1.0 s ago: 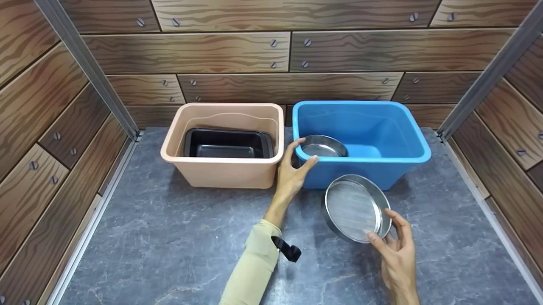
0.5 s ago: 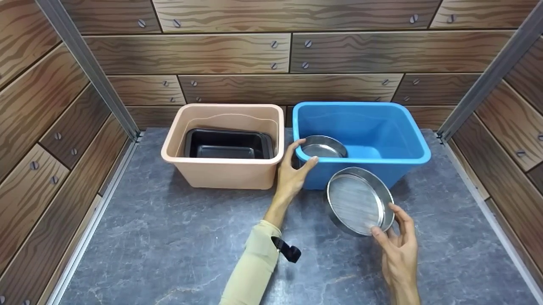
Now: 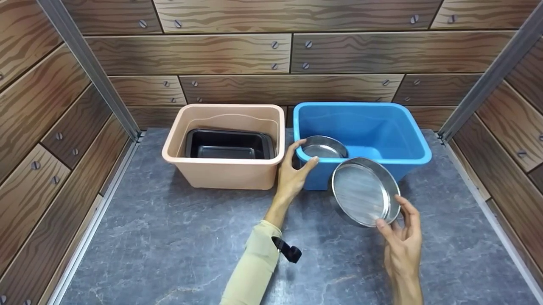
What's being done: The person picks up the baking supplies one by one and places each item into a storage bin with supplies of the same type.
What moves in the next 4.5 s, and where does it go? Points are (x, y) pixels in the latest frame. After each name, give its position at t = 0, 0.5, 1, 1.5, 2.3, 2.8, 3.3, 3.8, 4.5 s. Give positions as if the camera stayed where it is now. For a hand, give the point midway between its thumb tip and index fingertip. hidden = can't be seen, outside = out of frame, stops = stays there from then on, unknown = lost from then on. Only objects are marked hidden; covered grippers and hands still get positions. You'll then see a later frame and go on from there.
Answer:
round metal flour sieve: (365, 192) (370, 182) (374, 172) (386, 159) (393, 147) (390, 144) (382, 143) (382, 136) (377, 133)
right hand: (392, 211) (398, 202) (404, 194) (416, 183) (419, 170) (414, 165) (405, 161) (404, 154) (397, 147)

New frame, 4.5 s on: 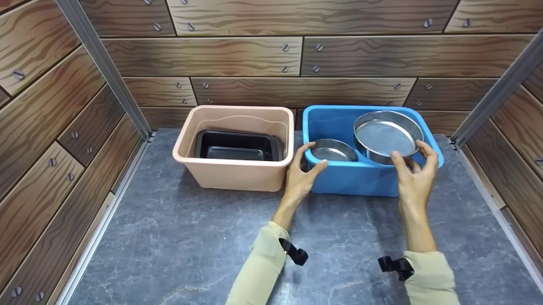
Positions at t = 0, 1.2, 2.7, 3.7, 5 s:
round metal flour sieve: (388, 137) (378, 137) (364, 147) (371, 156) (371, 156)
right hand: (408, 151) (403, 143) (385, 152) (386, 154) unknown

